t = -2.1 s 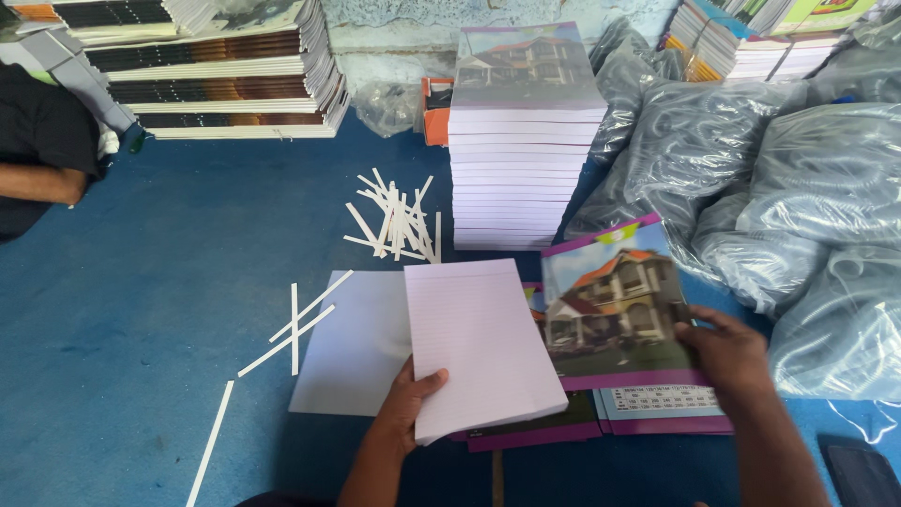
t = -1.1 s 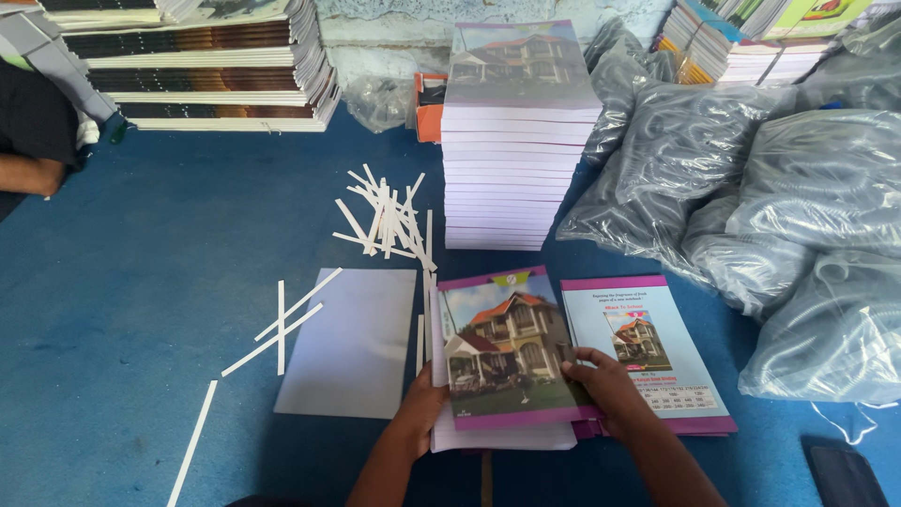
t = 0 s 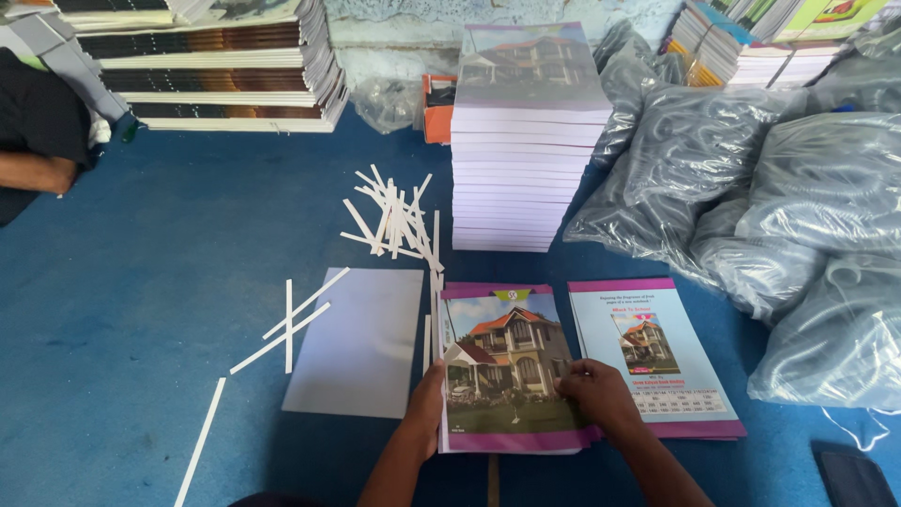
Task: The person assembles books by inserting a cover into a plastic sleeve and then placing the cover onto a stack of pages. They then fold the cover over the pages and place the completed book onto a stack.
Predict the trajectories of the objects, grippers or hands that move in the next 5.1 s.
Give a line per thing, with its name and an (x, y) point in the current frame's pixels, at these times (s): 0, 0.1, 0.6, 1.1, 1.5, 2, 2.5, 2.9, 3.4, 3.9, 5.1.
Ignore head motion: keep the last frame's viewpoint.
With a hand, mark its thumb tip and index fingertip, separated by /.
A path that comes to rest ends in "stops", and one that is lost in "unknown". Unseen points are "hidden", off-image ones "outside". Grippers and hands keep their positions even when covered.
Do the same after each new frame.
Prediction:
purple front cover with house picture: (510, 369) (509, 367) (508, 367) (507, 369) (508, 369) (509, 369) (508, 367) (509, 366) (511, 361) (452, 327) (514, 354)
light blue back cover with white reverse: (650, 355) (650, 355) (650, 355) (650, 355) (650, 355) (651, 354) (653, 355) (655, 353) (638, 326) (577, 327) hidden
left hand: (438, 360)/(457, 366) (438, 361)/(457, 369) (437, 362)/(450, 367) (469, 373)/(459, 362) (469, 377)/(458, 356) (469, 378)/(458, 354) (469, 377)/(458, 353) (469, 377)/(458, 353) (469, 375)/(461, 351) (413, 349)/(408, 331) (475, 368)/(463, 345)
right hand: (557, 381)/(563, 376) (557, 381)/(563, 376) (553, 385)/(562, 379) (552, 386)/(566, 374) (558, 379)/(569, 380) (586, 388)/(625, 361) (609, 370)/(622, 366) (621, 367)/(627, 379) (681, 323)/(685, 303) (637, 336)/(642, 319) (580, 355)/(562, 368)

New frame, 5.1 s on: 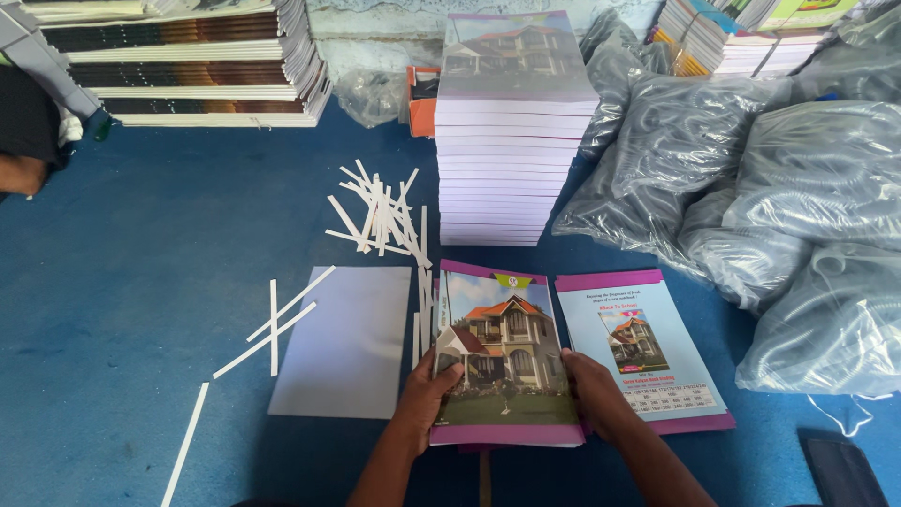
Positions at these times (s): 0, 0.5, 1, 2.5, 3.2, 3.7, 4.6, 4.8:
left hand: (464, 368)/(451, 344) (464, 366)/(452, 345) (465, 365)/(452, 343) (391, 395)/(339, 371) (368, 378)/(342, 366) (375, 370)/(339, 357) (342, 393)/(299, 375) (325, 397)/(267, 398)
right hand: (570, 351)/(551, 364) (566, 351)/(550, 370) (548, 369)/(546, 366) (542, 380)/(554, 368) stops

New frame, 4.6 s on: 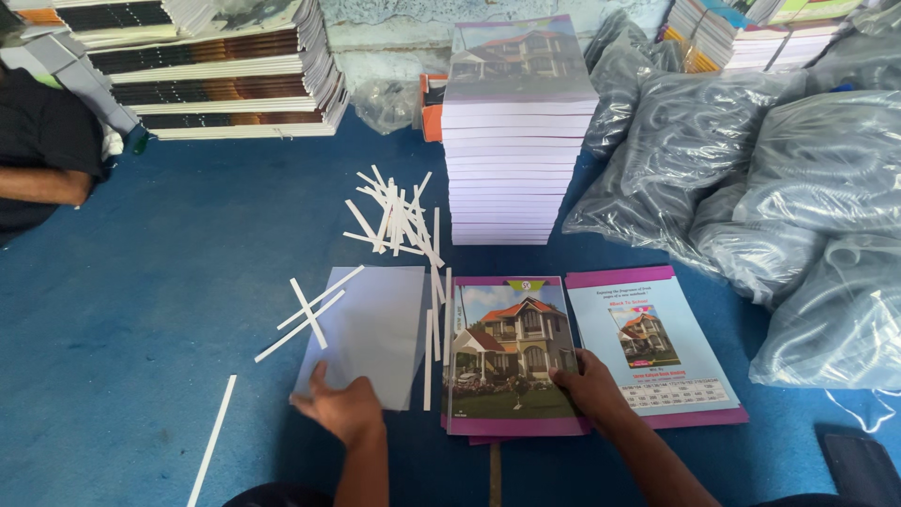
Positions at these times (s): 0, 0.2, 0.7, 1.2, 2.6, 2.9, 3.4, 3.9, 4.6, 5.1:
purple front cover with house picture: (512, 353) (513, 353) (512, 353) (513, 355) (512, 354) (512, 353) (512, 353) (513, 354) (517, 351) (515, 333)
translucent plastic cover sheet: (363, 335) (360, 336) (367, 329) (376, 322) (496, 343) (505, 341) (508, 345) (510, 348) (515, 348) (514, 333)
left hand: (357, 382)/(317, 365) (341, 386)/(288, 387) (349, 378)/(349, 380) (364, 374)/(371, 373) (477, 392)/(473, 416) (444, 390)/(421, 387) (465, 414)/(440, 380) (470, 409)/(443, 382) (471, 415)/(451, 379) (449, 390)/(443, 376)
right hand: (551, 369)/(566, 358) (552, 370)/(567, 359) (550, 370)/(567, 359) (550, 371)/(567, 360) (549, 374)/(570, 359) (550, 373)/(567, 359) (555, 373)/(566, 359) (549, 370)/(568, 358) (550, 361)/(551, 359) (552, 339)/(555, 320)

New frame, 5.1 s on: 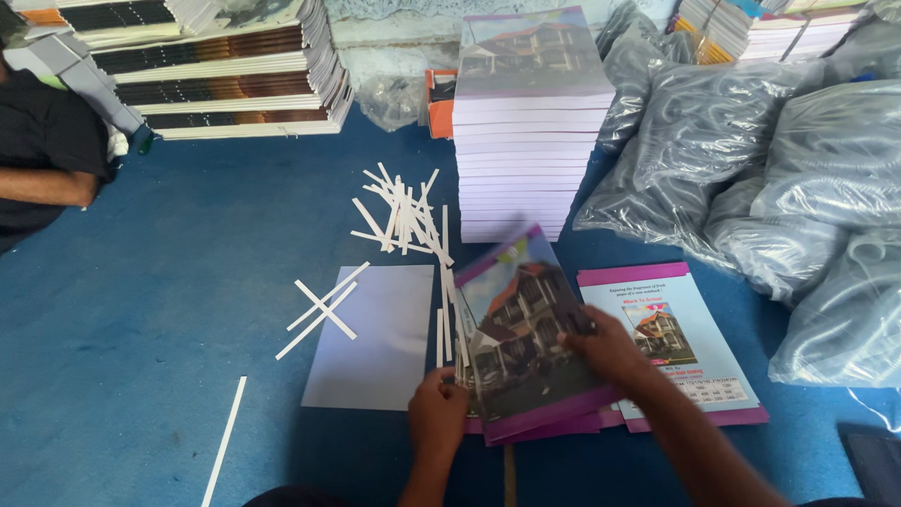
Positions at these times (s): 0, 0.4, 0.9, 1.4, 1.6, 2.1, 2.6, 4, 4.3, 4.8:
stack of white lined pages: hidden hidden (490, 329) (526, 321) (531, 319) (532, 301) stops
purple front cover with house picture: (524, 332) (528, 318) (516, 357) (524, 355) (528, 353) (529, 335) stops
translucent plastic cover sheet: (524, 332) (528, 318) (516, 357) (524, 355) (528, 353) (529, 335) stops
left hand: (458, 390)/(452, 376) (452, 350)/(430, 335) (452, 351)/(414, 315) (454, 343)/(434, 330) (452, 341)/(434, 324) (454, 339)/(445, 329) (453, 338)/(430, 303) (467, 335)/(455, 320) stops
right hand: (562, 338)/(565, 319) (564, 313)/(547, 284) (560, 341)/(531, 306) (602, 349)/(601, 323) (603, 352)/(604, 321) (605, 331)/(607, 315) (634, 328)/(622, 293) (610, 341)/(601, 331) (607, 337)/(599, 325) (622, 323)/(628, 266)

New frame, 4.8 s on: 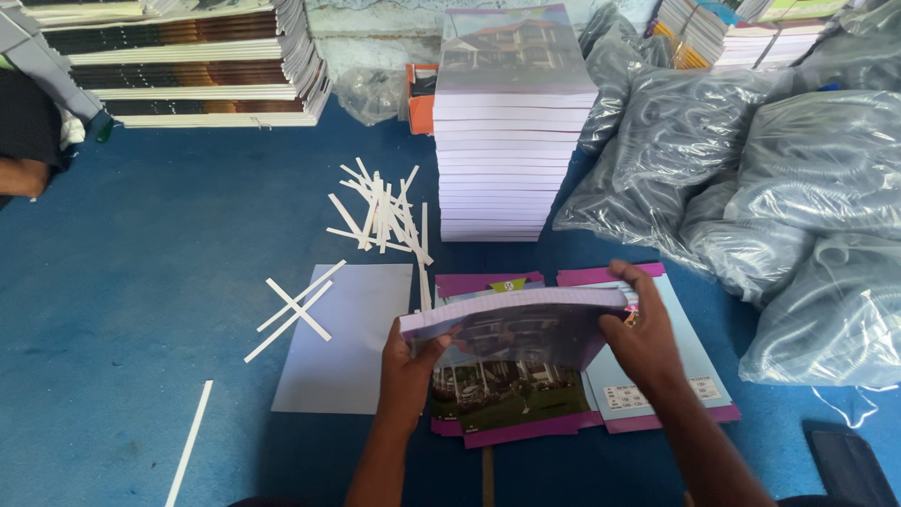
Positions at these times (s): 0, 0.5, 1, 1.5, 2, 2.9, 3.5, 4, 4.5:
stack of white lined pages: (514, 300) (476, 309) (465, 310) (491, 276) (512, 281) (525, 295) (526, 301) (529, 293) (524, 302)
purple front cover with house picture: (515, 335) (494, 334) (493, 340) (496, 302) (516, 293) (524, 305) (523, 309) (528, 301) (521, 309)
translucent plastic cover sheet: (515, 335) (494, 334) (493, 340) (496, 302) (516, 293) (524, 305) (523, 309) (528, 301) (521, 309)
left hand: (448, 336)/(435, 316) (449, 337)/(437, 318) (448, 334)/(433, 315) (450, 329)/(422, 302) (472, 311)/(456, 293) (478, 311)/(454, 297) (478, 324)/(445, 309) (479, 316)/(445, 297) (474, 330)/(438, 314)
right hand: (606, 323)/(611, 266) (501, 335)/(480, 267) (506, 326)/(496, 314) (526, 295)/(514, 278) (558, 306)/(554, 301) (553, 320)/(561, 298) (546, 329)/(554, 315) (550, 323)/(558, 304) (547, 337)/(556, 320)

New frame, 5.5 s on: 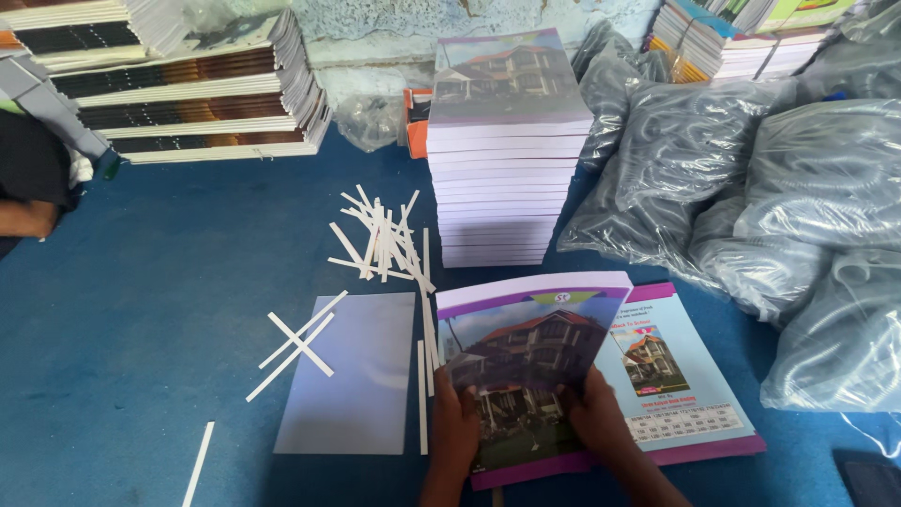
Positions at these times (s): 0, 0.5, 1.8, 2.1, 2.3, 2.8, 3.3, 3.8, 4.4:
stack of white lined pages: (527, 335) (526, 334) (521, 288) (521, 259) (521, 239) (520, 183) (519, 117) (509, 123) (510, 131)
purple front cover with house picture: (525, 342) (525, 342) (521, 292) (526, 242) (530, 194) (529, 89) (514, 17) (505, 41) (505, 64)
translucent plastic cover sheet: (525, 342) (525, 342) (521, 292) (526, 242) (530, 194) (529, 89) (514, 17) (505, 41) (505, 64)
left hand: (470, 380)/(447, 361) (470, 389)/(446, 365) (457, 381)/(437, 372) (455, 355)/(437, 339) (450, 320)/(447, 293) (444, 194)/(442, 181) (438, 97)/(437, 97) (439, 97)/(438, 101) (445, 111)/(444, 114)
right hand: (560, 386)/(566, 360) (562, 390)/(566, 362) (579, 383)/(576, 348) (597, 359)/(584, 322) (613, 323)/(590, 285) (627, 195)/(608, 183) (603, 98)/(613, 91) (577, 102)/(586, 95) (573, 110)/(575, 110)

